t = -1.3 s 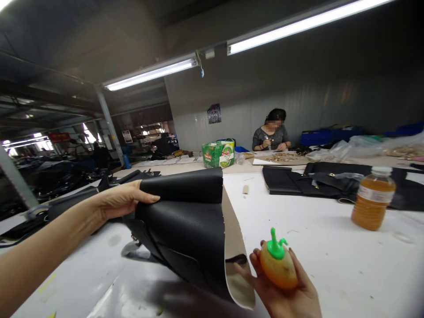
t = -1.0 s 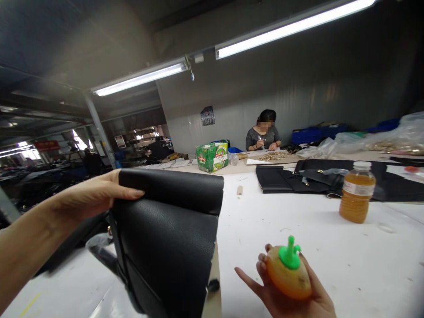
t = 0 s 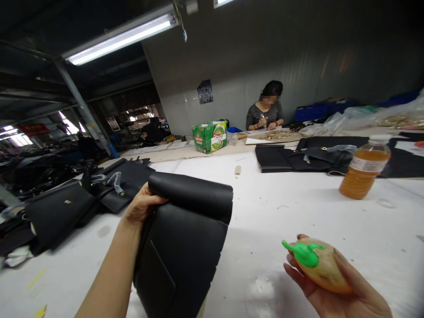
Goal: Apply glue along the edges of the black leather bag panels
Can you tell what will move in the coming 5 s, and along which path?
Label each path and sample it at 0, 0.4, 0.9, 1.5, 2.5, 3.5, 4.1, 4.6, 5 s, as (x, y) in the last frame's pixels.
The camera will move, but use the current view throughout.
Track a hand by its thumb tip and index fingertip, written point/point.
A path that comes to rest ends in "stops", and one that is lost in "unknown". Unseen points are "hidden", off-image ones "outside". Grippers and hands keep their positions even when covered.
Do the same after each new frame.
black leather bag body: (182, 243) (189, 252) (184, 248) (176, 246) (178, 241) (176, 241) (175, 242) stops
glue squeeze bottle with green nozzle: (321, 265) (316, 272) (273, 249) (249, 237) (236, 230) (233, 238) (232, 234) (230, 247) (228, 245)
left hand: (166, 198)/(163, 185) (178, 205)/(175, 195) (169, 199)/(167, 190) (161, 188)/(159, 180) (171, 184)/(165, 179) (167, 181)/(161, 177) (166, 181)/(159, 177) (164, 180)/(157, 176) (163, 180)/(155, 176)
right hand: (332, 249)/(313, 240) (322, 258)/(304, 247) (272, 239)/(271, 230) (245, 228)/(249, 222) (232, 226)/(236, 220) (227, 233)/(230, 224) (226, 233)/(231, 225) (224, 238)/(227, 229) (223, 242)/(227, 233)

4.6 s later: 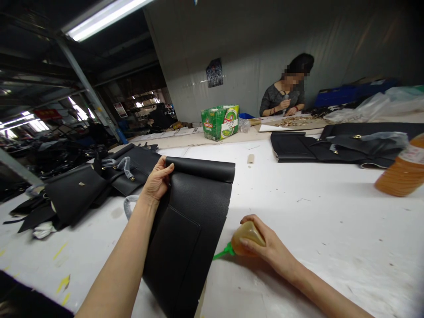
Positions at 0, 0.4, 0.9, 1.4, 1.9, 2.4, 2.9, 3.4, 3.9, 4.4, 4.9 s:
black leather bag body: (188, 232) (187, 233) (186, 237) (185, 238) (185, 237) (184, 237) (181, 237) (181, 237) (180, 236) (178, 234) (178, 231)
glue squeeze bottle with green nozzle: (248, 240) (246, 239) (249, 252) (249, 248) (245, 257) (250, 238) (247, 255) (246, 270) (249, 263) (245, 273) (243, 262)
left hand: (176, 166)/(168, 161) (174, 166)/(166, 160) (173, 166)/(164, 161) (172, 166)/(164, 161) (171, 166)/(163, 161) (171, 165)/(162, 160) (169, 164)/(159, 159) (167, 164)/(159, 160) (166, 166)/(158, 163) (163, 165)/(154, 159) (161, 164)/(152, 160)
right hand: (242, 231)/(244, 222) (241, 235)/(244, 226) (243, 244)/(246, 234) (243, 245)/(247, 233) (240, 249)/(242, 237) (243, 234)/(248, 225) (243, 249)/(247, 238) (240, 263)/(244, 248) (244, 258)/(248, 245) (238, 265)/(242, 248) (236, 261)/(241, 244)

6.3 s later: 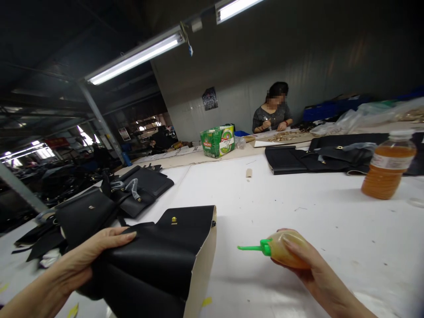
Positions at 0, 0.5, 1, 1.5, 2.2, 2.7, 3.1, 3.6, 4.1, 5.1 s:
black leather bag body: (159, 263) (156, 259) (154, 252) (153, 254) (152, 257) (152, 259) (152, 260) (153, 261) (153, 263) (151, 270)
glue squeeze bottle with green nozzle: (287, 249) (242, 218) (231, 210) (232, 210) (233, 223) (232, 224) (234, 221) (235, 224) (234, 225) (232, 234)
left hand: (137, 234)/(133, 235) (127, 260)/(130, 237) (131, 243)/(131, 227) (132, 244)/(132, 226) (131, 248)/(132, 230) (130, 244)/(132, 230) (130, 242)/(133, 232) (129, 244)/(133, 231) (127, 245)/(133, 231) (129, 251)/(138, 232)
right hand: (285, 237)/(278, 235) (239, 215)/(244, 207) (227, 208)/(231, 200) (228, 208)/(231, 201) (228, 217)/(230, 211) (229, 222)/(231, 214) (230, 219)/(233, 212) (231, 221)/(234, 214) (229, 221)/(233, 215) (228, 234)/(232, 225)

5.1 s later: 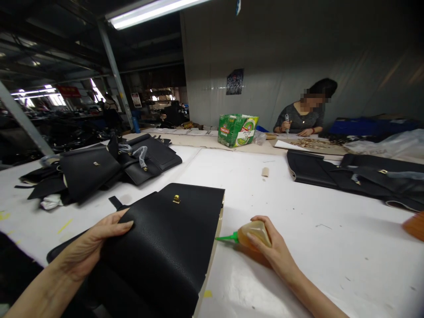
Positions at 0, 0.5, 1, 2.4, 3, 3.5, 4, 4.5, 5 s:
black leather bag body: (159, 252) (159, 254) hidden (152, 269) (154, 270) (155, 260) (174, 232) (176, 240) (176, 242)
glue squeeze bottle with green nozzle: (253, 237) (252, 255) (252, 257) (250, 256) (246, 288) (258, 274) (275, 232) (256, 221) (256, 227)
left hand: (138, 225)/(148, 205) (150, 216)/(157, 206) unknown
right hand: (249, 236)/(253, 226) (248, 247)/(251, 235) (248, 253)/(250, 239) (245, 257)/(249, 244) (242, 285)/(244, 265) (256, 266)/(259, 251) (272, 224)/(275, 216) (252, 216)/(258, 208) (253, 221)/(257, 214)

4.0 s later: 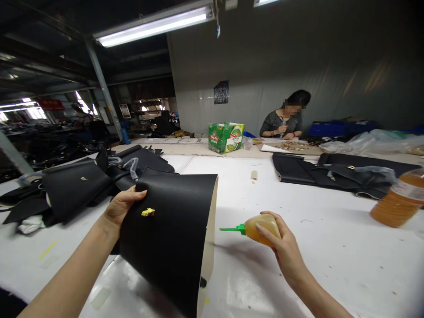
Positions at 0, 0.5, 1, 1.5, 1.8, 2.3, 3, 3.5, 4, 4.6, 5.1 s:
black leather bag body: (169, 238) (171, 247) (171, 249) (171, 249) (171, 250) (172, 251) (171, 246) (173, 229) (170, 241) (170, 255) (171, 259)
glue squeeze bottle with green nozzle: (262, 229) (246, 221) (246, 227) (245, 245) (244, 258) (244, 262) (249, 260) (260, 236) (271, 240) (259, 263) (257, 260)
left hand: (149, 195)/(153, 184) (162, 206)/(168, 194) (161, 205)/(168, 195) (161, 204)/(167, 194) (161, 204)/(166, 194) (158, 203)/(163, 195) (163, 199)/(165, 191) (164, 177)/(166, 172) (127, 221)/(135, 200) (126, 252)/(140, 220) (125, 252)/(139, 220)
right hand: (259, 222)/(261, 215) (242, 216)/(247, 209) (243, 222)/(247, 214) (241, 240)/(243, 228) (240, 252)/(242, 239) (240, 256)/(241, 241) (248, 251)/(246, 240) (259, 229)/(260, 222) (269, 231)/(269, 223) (255, 255)/(255, 242) (253, 256)/(253, 242)

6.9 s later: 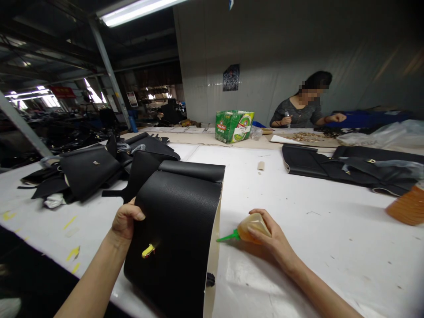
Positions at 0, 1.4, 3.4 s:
black leather bag body: (176, 233) (164, 253) hidden
glue squeeze bottle with green nozzle: (253, 229) (252, 254) (292, 244)
left hand: (141, 215)/(148, 195) (150, 211)/(152, 204) unknown
right hand: (250, 229)/(252, 217) (250, 254)/(251, 237) (294, 236)/(291, 226)

